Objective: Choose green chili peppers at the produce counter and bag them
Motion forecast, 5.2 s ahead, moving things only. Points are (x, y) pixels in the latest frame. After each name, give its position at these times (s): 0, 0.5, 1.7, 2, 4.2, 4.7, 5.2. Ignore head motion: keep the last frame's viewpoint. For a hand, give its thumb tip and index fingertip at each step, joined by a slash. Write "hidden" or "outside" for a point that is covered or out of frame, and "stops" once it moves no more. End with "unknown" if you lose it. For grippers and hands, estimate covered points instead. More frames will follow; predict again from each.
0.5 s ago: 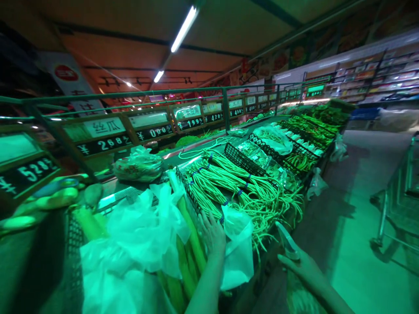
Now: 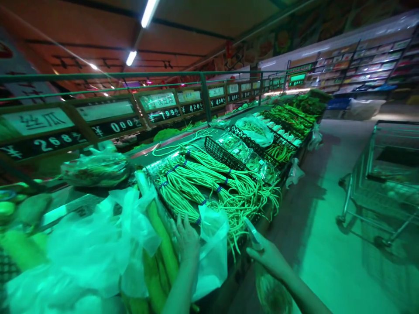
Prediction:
clear plastic spray bottle: (268, 277) (274, 272) (240, 198) (228, 203) (268, 201) (301, 174) (309, 189)
right hand: (249, 250)/(245, 240) (253, 260)/(249, 252) (224, 189)/(222, 186) (211, 199)/(210, 196) (248, 190)/(244, 184) (288, 163)/(284, 161) (292, 185)/(284, 182)

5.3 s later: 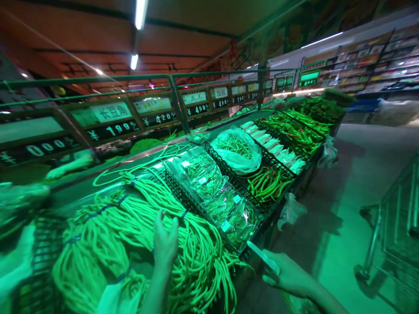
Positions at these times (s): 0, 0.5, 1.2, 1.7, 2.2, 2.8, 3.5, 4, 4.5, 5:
clear plastic spray bottle: (289, 292) (288, 252) (288, 257) (282, 254) (272, 252) (261, 241) (248, 220) (241, 208) (238, 203) (217, 199)
left hand: (173, 219)/(160, 212) (194, 196)/(182, 193) (202, 193)/(183, 195) (202, 192)/(183, 195) (201, 192)/(183, 195) (201, 193)/(184, 195) (201, 193)/(183, 196) (201, 192)/(183, 195) (200, 192)/(183, 195) (196, 192)/(188, 193)
right hand: (266, 279)/(260, 267) (265, 238)/(267, 236) (260, 239)/(261, 236) (258, 243)/(254, 236) (250, 243)/(243, 235) (232, 225)/(226, 218) unknown

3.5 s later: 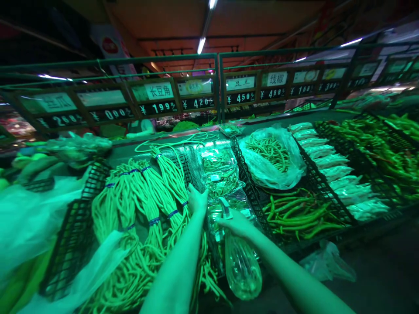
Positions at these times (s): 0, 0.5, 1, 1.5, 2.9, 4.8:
clear plastic spray bottle: (242, 246) (240, 228) (240, 220) (215, 204) hidden (330, 239)
left hand: (207, 189)/(190, 184) (207, 188)/(190, 184) (206, 188)/(190, 184) (203, 186)/(195, 184) (205, 186)/(190, 183) (220, 196)/(216, 189)

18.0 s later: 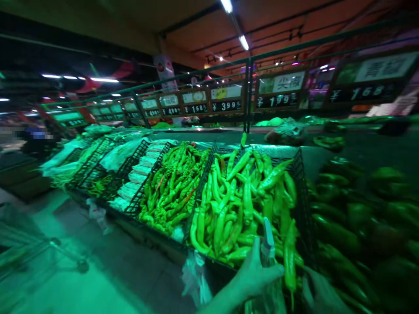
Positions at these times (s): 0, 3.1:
clear plastic spray bottle: (269, 283) (242, 196)
left hand: (287, 275)/(275, 251) (249, 177)/(241, 168)

